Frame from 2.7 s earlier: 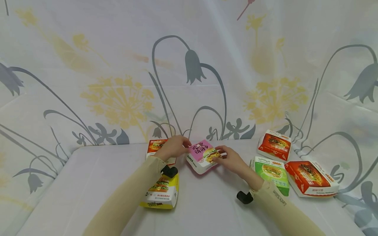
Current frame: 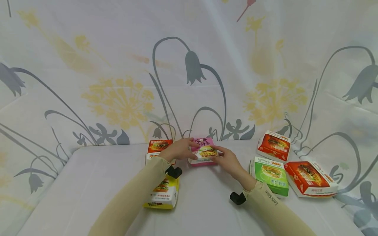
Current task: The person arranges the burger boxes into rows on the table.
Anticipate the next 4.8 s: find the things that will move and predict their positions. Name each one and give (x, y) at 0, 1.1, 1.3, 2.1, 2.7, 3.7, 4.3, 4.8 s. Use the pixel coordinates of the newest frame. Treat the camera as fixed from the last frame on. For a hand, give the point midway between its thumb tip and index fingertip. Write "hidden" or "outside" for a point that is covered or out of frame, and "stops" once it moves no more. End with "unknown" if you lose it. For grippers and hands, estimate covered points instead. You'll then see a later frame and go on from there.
green burger box: (269, 176) (269, 176) (269, 176) (269, 176) (269, 176) (266, 178) (259, 182) (250, 185)
right hand: (213, 151) (218, 150) (224, 147) (261, 148) (272, 157) (268, 163) (260, 167) (253, 169)

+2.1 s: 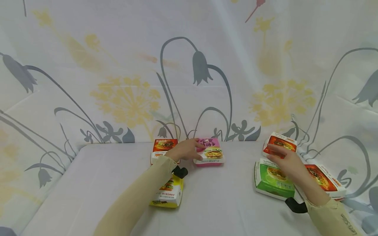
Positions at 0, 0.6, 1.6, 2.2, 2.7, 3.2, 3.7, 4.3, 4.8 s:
green burger box: (275, 178) (275, 178) (272, 180) (264, 184) (255, 186) (246, 187) (232, 189) (222, 188) (220, 189)
right hand: (267, 149) (278, 159) (274, 165) (266, 169) (258, 171) (249, 172) (235, 172) (225, 172) (223, 172)

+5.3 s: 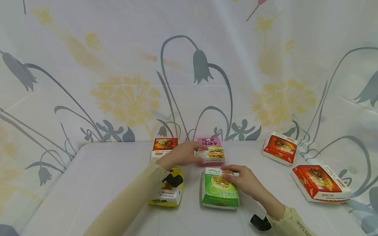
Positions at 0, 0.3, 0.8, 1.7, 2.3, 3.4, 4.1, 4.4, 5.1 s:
left hand: (207, 155) (208, 167) (210, 184) (207, 185) (213, 186) (217, 184) (218, 185) (217, 185) (214, 180)
right hand: (222, 172) (222, 172) (222, 172) (228, 176) (229, 177) (231, 177) (225, 173) (225, 175) (231, 179)

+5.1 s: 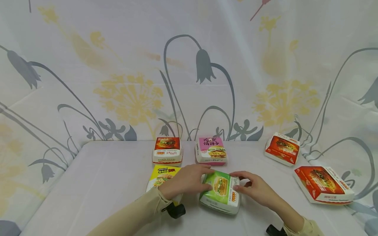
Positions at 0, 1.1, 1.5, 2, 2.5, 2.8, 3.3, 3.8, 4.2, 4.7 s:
right hand: (232, 180) (234, 182) (233, 181) (232, 175) (229, 175) (226, 176) (227, 176) (239, 166) (261, 149) (284, 133)

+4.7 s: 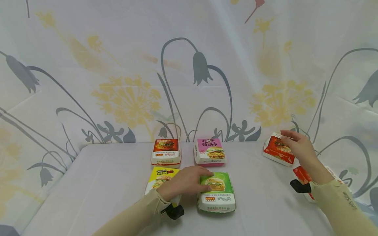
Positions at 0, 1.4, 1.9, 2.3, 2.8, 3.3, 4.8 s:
small red burger box: (280, 149) (279, 149) (274, 151) (266, 152) (257, 153) (252, 155) (249, 153)
right hand: (281, 133) (291, 140) (284, 142) (275, 143) (265, 144) (259, 146) (256, 143)

